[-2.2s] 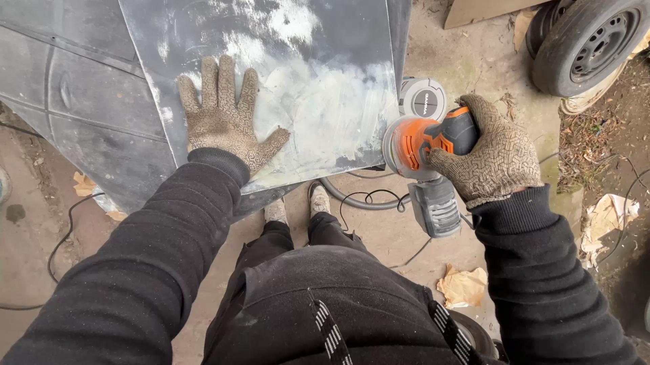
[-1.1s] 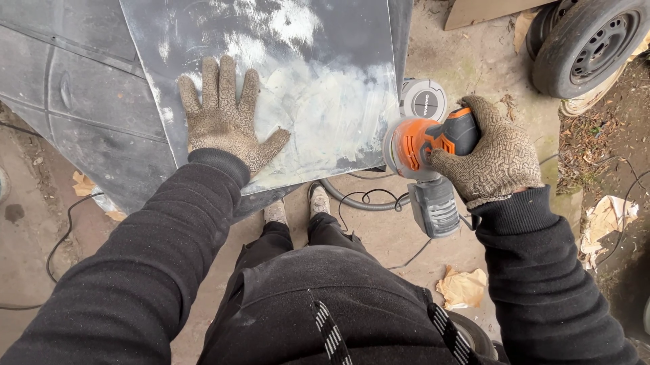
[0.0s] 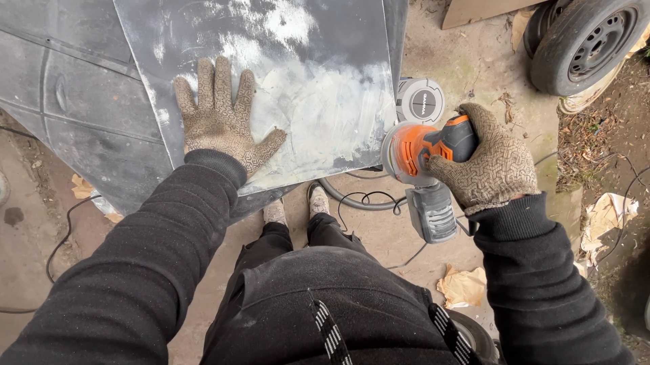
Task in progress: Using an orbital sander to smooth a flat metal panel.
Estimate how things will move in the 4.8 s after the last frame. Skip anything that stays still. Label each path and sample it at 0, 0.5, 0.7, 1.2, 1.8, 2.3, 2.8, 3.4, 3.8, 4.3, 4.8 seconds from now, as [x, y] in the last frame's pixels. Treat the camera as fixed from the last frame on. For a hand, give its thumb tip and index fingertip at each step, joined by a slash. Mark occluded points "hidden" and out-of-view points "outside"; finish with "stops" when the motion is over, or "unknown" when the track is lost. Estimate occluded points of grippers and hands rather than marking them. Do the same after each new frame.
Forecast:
orange and black orbital sander: [431, 157] [426, 170] [409, 169] [352, 137] [339, 88] [326, 93] [290, 130] [314, 73] [317, 59] [300, 108] [310, 102]
left hand: [281, 133]/[244, 70] [282, 133]/[243, 68] [280, 132]/[242, 68] [275, 128]/[242, 68] [275, 129]/[244, 72] [279, 119]/[251, 67] [318, 74]/[315, 33] [314, 105]/[315, 63] [314, 103]/[322, 65] [308, 83]/[340, 30] [322, 100]/[323, 42]
right hand: [427, 166]/[466, 109] [422, 179]/[455, 122] [404, 182]/[431, 114] [345, 152]/[363, 85] [328, 83]/[343, 11] [316, 49]/[339, 17] [357, 107]/[361, 97] [396, 91]/[400, 103] [398, 89]/[401, 104] [449, 178]/[438, 188] [409, 253]/[412, 260]

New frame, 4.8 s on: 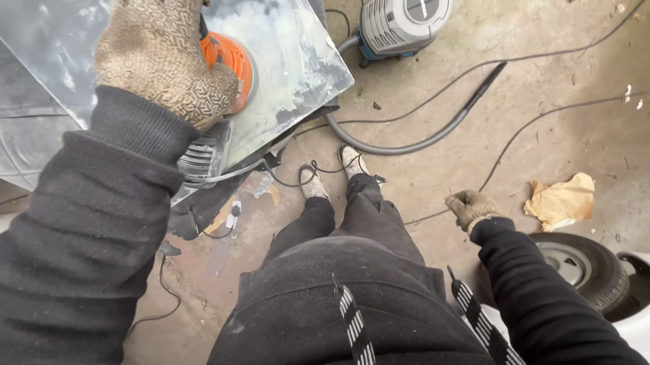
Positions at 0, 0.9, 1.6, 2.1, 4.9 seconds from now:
orange and black orbital sander: [218, 86] [150, 112] [171, 95] [163, 97] hidden
left hand: [233, 79]/[195, 16] [125, 80]/[53, 35] [123, 204]/[111, 190] [254, 325]/[254, 326] outside/[217, 362]
right hand: [446, 199]/[454, 204] [416, 148]/[427, 151] [140, 131]/[74, 64] [74, 110]/[41, 53] unknown

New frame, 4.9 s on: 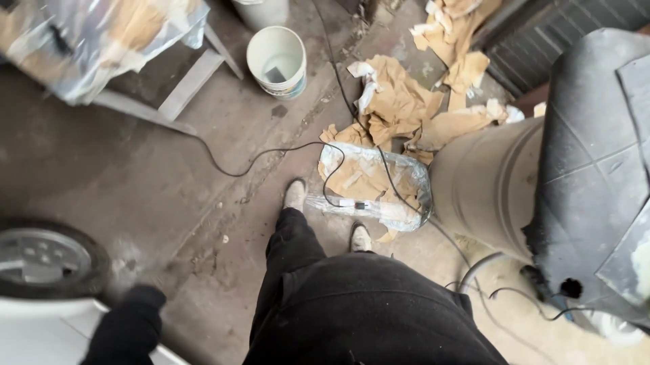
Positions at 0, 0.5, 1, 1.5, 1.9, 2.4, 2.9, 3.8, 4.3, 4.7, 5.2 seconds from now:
orange and black orbital sander: hidden hidden hidden outside outside outside outside outside outside outside [649, 335]
left hand: [187, 261]/[185, 261] [120, 111]/[109, 102] [159, 129]/[152, 125] [398, 190]/[401, 187] outside outside outside outside outside outside outside

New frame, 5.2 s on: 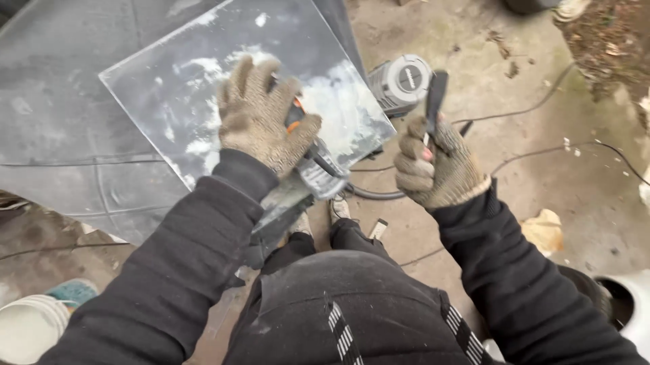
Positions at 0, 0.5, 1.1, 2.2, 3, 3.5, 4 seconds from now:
black-handled metal scraper: [434, 106] [426, 161] outside outside hidden hidden hidden
left hand: [319, 127]/[296, 92] [385, 271]/[373, 248] outside outside outside [205, 364]/[199, 357] [261, 327]/[255, 315]
right hand: [443, 117]/[425, 134] [440, 157]/[415, 181] outside [202, 283]/[216, 277] [335, 302]/[347, 301] [452, 306]/[458, 309] [427, 291]/[432, 288]

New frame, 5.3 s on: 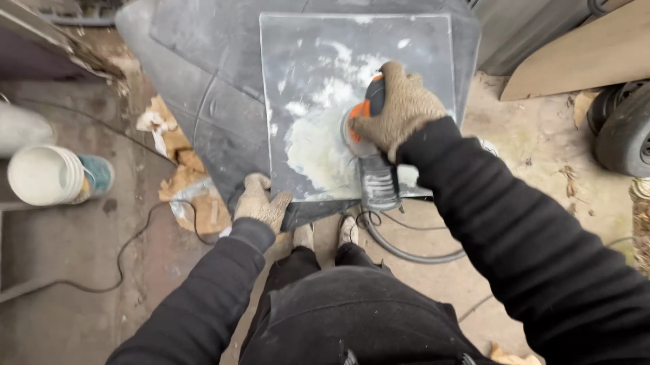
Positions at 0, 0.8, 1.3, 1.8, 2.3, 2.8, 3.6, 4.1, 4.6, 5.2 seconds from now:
orange and black orbital sander: [370, 127] [395, 136] [395, 138] [392, 140] [390, 138] [317, 175] [327, 167] [316, 183] stops
left hand: [289, 192]/[266, 182] [276, 205]/[268, 172] [280, 203]/[288, 190] [282, 202]/[276, 192] [268, 192]/[260, 187] [273, 132]/[285, 102] [277, 130]/[260, 106] [285, 142]/[289, 108] [286, 143]/[292, 111] [285, 144]/[292, 111]
right hand: [362, 119]/[395, 71] [385, 137]/[405, 94] [384, 137]/[407, 96] [380, 135]/[395, 90] [379, 134]/[400, 86] [312, 190]/[303, 147] [327, 188]/[318, 126] [324, 204]/[294, 151] [319, 205]/[293, 152] [318, 205]/[295, 150]

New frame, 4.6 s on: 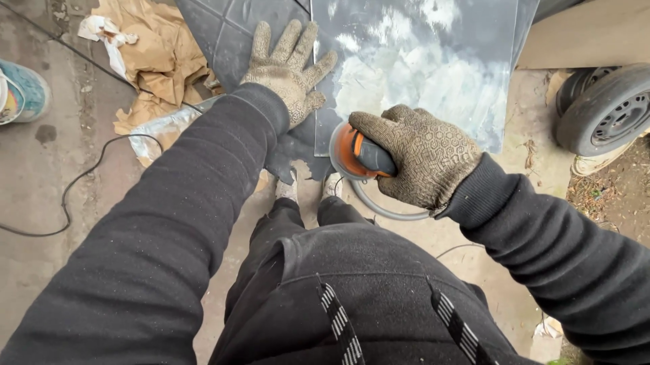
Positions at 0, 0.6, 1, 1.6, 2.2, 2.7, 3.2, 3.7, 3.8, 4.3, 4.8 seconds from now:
orange and black orbital sander: [362, 152] [362, 151] [361, 150] [354, 146] [365, 154] [359, 155] [368, 154] [368, 153] [366, 154] [380, 146] [368, 155]
right hand: [384, 181]/[359, 114] [381, 179]/[359, 111] [379, 179]/[360, 110] [376, 175]/[358, 102] [381, 183]/[362, 113] [375, 184]/[353, 116] [383, 183]/[364, 112] [383, 184]/[366, 114] [383, 185]/[365, 114] [397, 178]/[378, 105] [384, 186]/[366, 116]

